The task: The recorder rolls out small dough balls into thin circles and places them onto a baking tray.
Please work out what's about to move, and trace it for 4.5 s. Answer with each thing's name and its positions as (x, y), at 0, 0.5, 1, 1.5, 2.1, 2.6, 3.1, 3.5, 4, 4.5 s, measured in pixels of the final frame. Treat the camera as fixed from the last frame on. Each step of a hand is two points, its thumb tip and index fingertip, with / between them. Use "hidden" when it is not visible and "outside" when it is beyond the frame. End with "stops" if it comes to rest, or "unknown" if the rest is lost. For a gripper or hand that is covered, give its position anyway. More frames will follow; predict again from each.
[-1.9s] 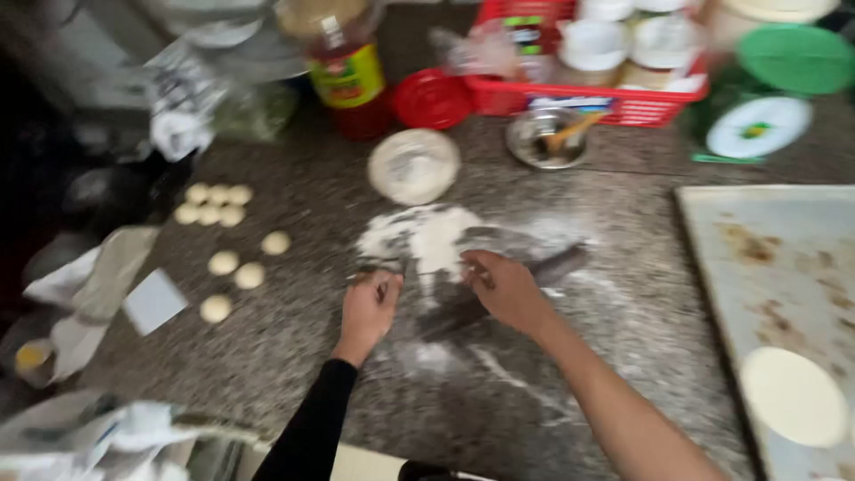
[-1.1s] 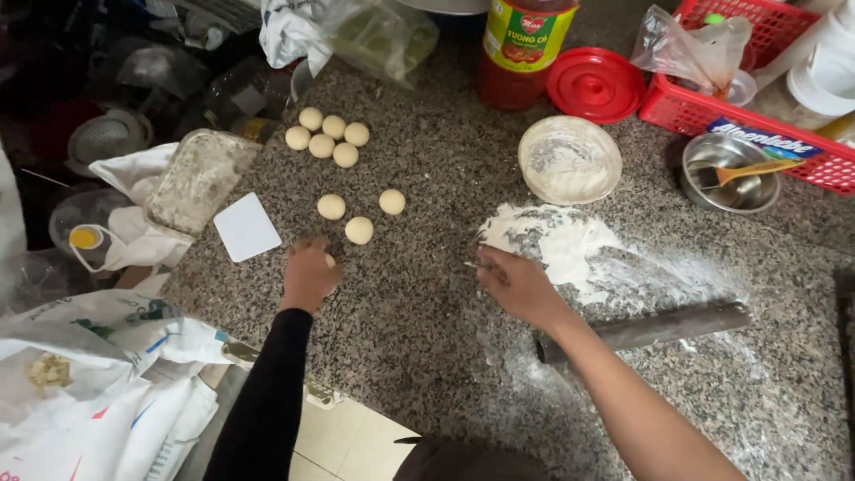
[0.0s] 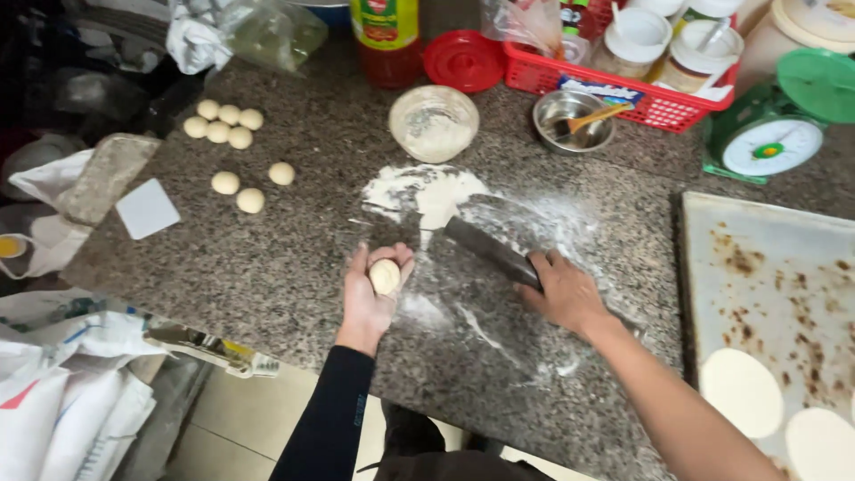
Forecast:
small pale piece of dough: (385, 277) (413, 272) (440, 267) (465, 263) (483, 275) (490, 280) (490, 290) (490, 297) (494, 303) (498, 310)
dark rolling pin: (537, 278) (572, 301) (584, 304) (584, 311) (586, 313) (586, 309) stops
left hand: (359, 246)/(389, 254) (438, 285)/(436, 275) (497, 272)/(505, 266) (477, 254)/(482, 263) (485, 247)/(503, 269) (499, 285)/(502, 274) (537, 279)/(539, 248) (504, 229)/(502, 215) (542, 277)/(544, 242) (499, 317)/(502, 302)
right hand: (521, 289)/(532, 257) (560, 304)/(589, 288) (565, 304)/(600, 302) (567, 310)/(599, 310) (568, 311)/(601, 310) (567, 309)/(601, 307) (569, 307)/(602, 308) (572, 307)/(602, 314) (575, 305)/(607, 306) (573, 306)/(606, 307)

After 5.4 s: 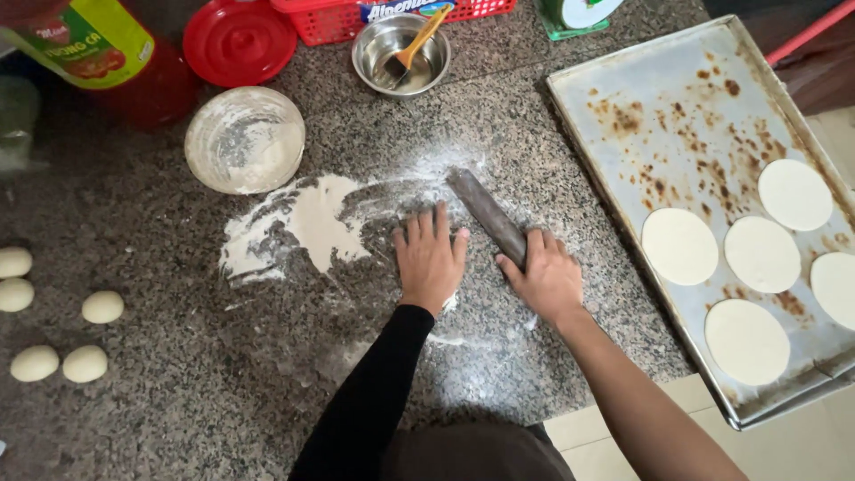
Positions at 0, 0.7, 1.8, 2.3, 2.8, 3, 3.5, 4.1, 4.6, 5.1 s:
small pale piece of dough: (449, 302) (430, 283) (433, 300) (420, 282) (452, 300) (442, 286) (438, 277) (441, 285) (452, 311) (439, 284)
dark rolling pin: (513, 242) (462, 295) (487, 287) (506, 263) (497, 274) (474, 305) (461, 247) (481, 312) (528, 268) (470, 310)
left hand: (464, 231)/(440, 204) (412, 310)/(401, 282) (411, 300)/(404, 266) (428, 292)/(429, 278) (460, 319)/(448, 275) (413, 308)/(404, 278) (400, 186)/(382, 154) (418, 338)/(419, 301) (455, 299)/(446, 289) (413, 326)/(403, 292)
right hand: (499, 258)/(529, 234) (456, 317)/(452, 280) (477, 300)/(477, 270) (497, 278)/(512, 242) (487, 289)/(496, 253) (475, 327)/(463, 291) (445, 194)/(466, 158) (479, 327)/(467, 291) (514, 283)/(533, 245) (464, 327)/(454, 290)

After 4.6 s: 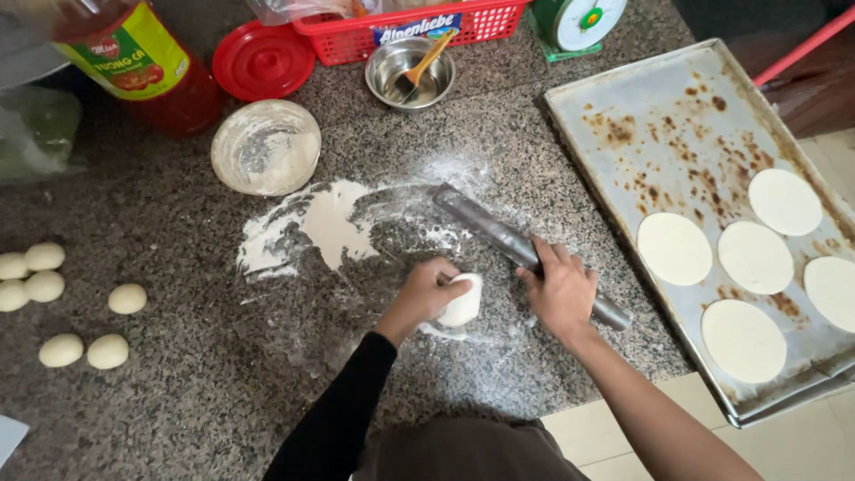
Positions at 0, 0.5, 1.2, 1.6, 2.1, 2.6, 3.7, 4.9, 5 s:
small pale piece of dough: (460, 301) (447, 272) (445, 256) (446, 273) (474, 285) (457, 269) (459, 276) (456, 266) (455, 259)
dark rolling pin: (532, 258) (477, 297) (471, 260) (497, 291) (533, 250) (483, 297) (510, 295) (482, 268) (478, 242)
left hand: (462, 288)/(454, 280) (422, 310)/(413, 279) (428, 251)/(416, 218) (415, 301)/(413, 267) (476, 281)/(474, 277) (427, 306)/(417, 276) (425, 302)/(424, 267) (435, 230)/(415, 196) (428, 193)/(407, 160)
right hand: (518, 272)/(537, 236) (471, 313)/(462, 278) (457, 254)/(475, 210) (490, 306)/(483, 274) (522, 267)/(539, 231) (475, 312)/(472, 277) (498, 311)/(491, 282) (464, 236)/(476, 200) (463, 201)/(482, 166)

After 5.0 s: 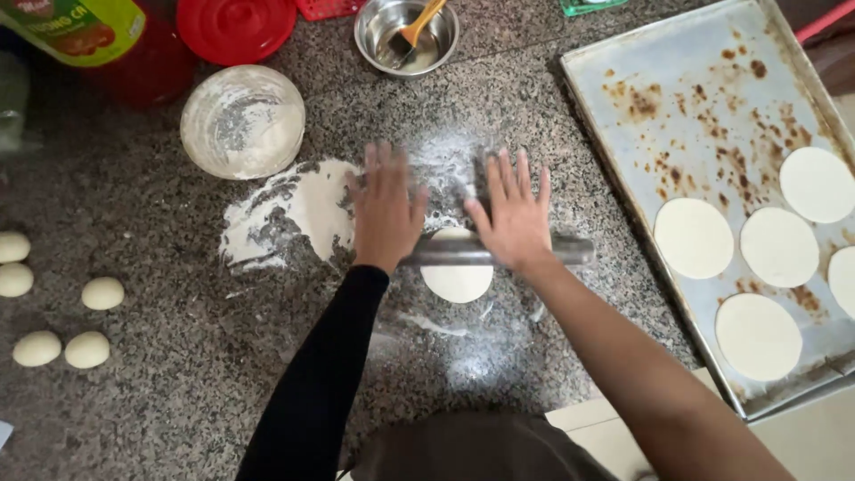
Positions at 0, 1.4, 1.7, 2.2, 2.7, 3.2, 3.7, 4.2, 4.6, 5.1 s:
small pale piece of dough: (456, 269) (467, 290) (464, 284) (462, 270) (462, 280) (478, 314) (474, 281) (469, 274) (472, 279) (474, 301)
dark rolling pin: (481, 251) (541, 265) (488, 322) (484, 258) (507, 316) (568, 271) (501, 319) (489, 260) (502, 318) (572, 270)
left hand: (426, 194)/(403, 155) (443, 292)/(431, 270) (428, 329)/(418, 288) (431, 203)/(408, 161) (423, 322)/(427, 285) (490, 299)/(486, 286) (438, 326)/(430, 287) (439, 197)/(418, 157) (437, 352)/(442, 309) (476, 271)/(460, 251)
right hand: (466, 206)/(489, 163) (532, 288)/(554, 248) (484, 339)/(477, 301) (477, 210)/(505, 162) (501, 333)/(496, 296) (557, 287)/(581, 251) (499, 336)/(492, 298) (485, 210)/(512, 166) (498, 332)/(491, 287) (558, 290)/(585, 253)

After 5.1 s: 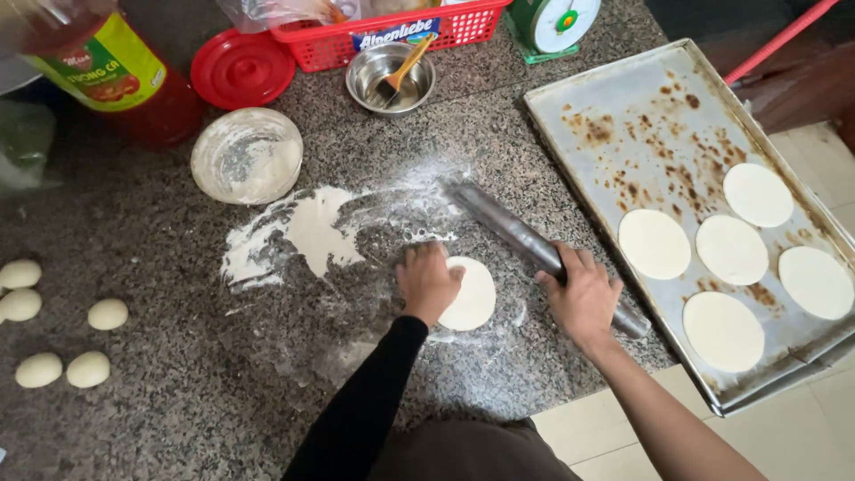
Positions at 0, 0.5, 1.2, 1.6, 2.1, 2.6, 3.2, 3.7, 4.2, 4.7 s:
small pale piece of dough: (465, 294) (463, 282) (463, 261) (464, 270) (466, 275) (487, 291) (461, 269) (459, 267) (468, 276) (478, 281)
dark rolling pin: (549, 259) (505, 288) (482, 270) (476, 258) (510, 292) (557, 253) (489, 304) (484, 284) (546, 268) (545, 250)
left hand: (465, 266)/(450, 251) (425, 296)/(419, 262) (439, 251)/(427, 223) (438, 218)/(415, 184) (438, 299)/(439, 270) (492, 280)/(486, 279) (435, 297)/(418, 268) (435, 271)/(425, 238) (451, 269)/(433, 239) (458, 276)/(457, 279)
right hand: (539, 278)/(559, 243) (497, 299)/(497, 268) (473, 247)/(493, 210) (468, 218)/(491, 181) (508, 311)/(504, 274) (548, 271)/(571, 236) (478, 307)/(477, 271) (469, 278)/(490, 234) (533, 287)/(550, 255) (538, 268)/(556, 235)

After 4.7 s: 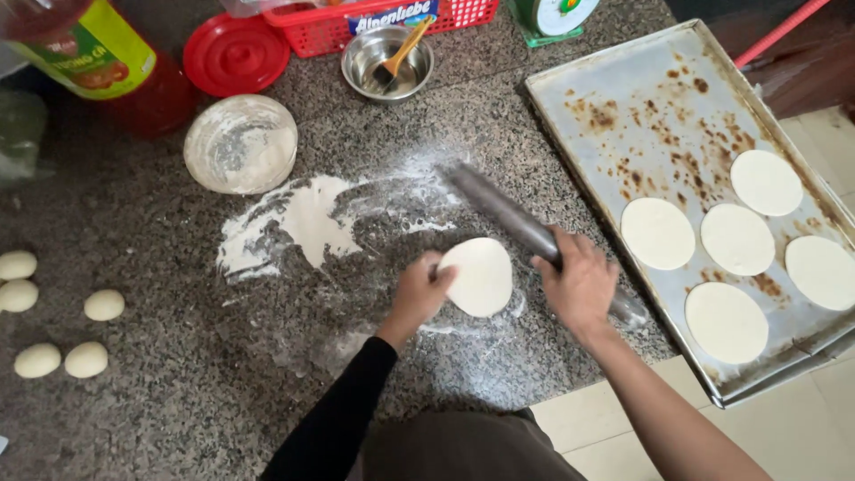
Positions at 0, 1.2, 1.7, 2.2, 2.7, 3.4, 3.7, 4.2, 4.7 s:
small pale piece of dough: (477, 277) (470, 271) (472, 285) (464, 277) (459, 264) (468, 274) (476, 289) (464, 274) (463, 262)
dark rolling pin: (545, 244) (497, 315) (563, 265) (506, 278) (477, 253) (534, 270) (560, 260) (500, 297) (482, 259)
left hand: (456, 272)/(456, 275) (441, 346)/(448, 309) (478, 265)/(458, 242) (432, 285)/(424, 250) (429, 200)/(405, 168) (445, 271)/(428, 238) (471, 263)/(459, 266) (431, 303)/(426, 267) (434, 207)/(414, 173)
right hand: (538, 263)/(557, 228) (500, 332)/(488, 292) (552, 282)/(575, 248) (499, 292)/(501, 261) (469, 210)/(486, 173) (528, 287)/(542, 252) (550, 278)/(572, 244) (492, 310)/(487, 280) (480, 211)/(498, 175)

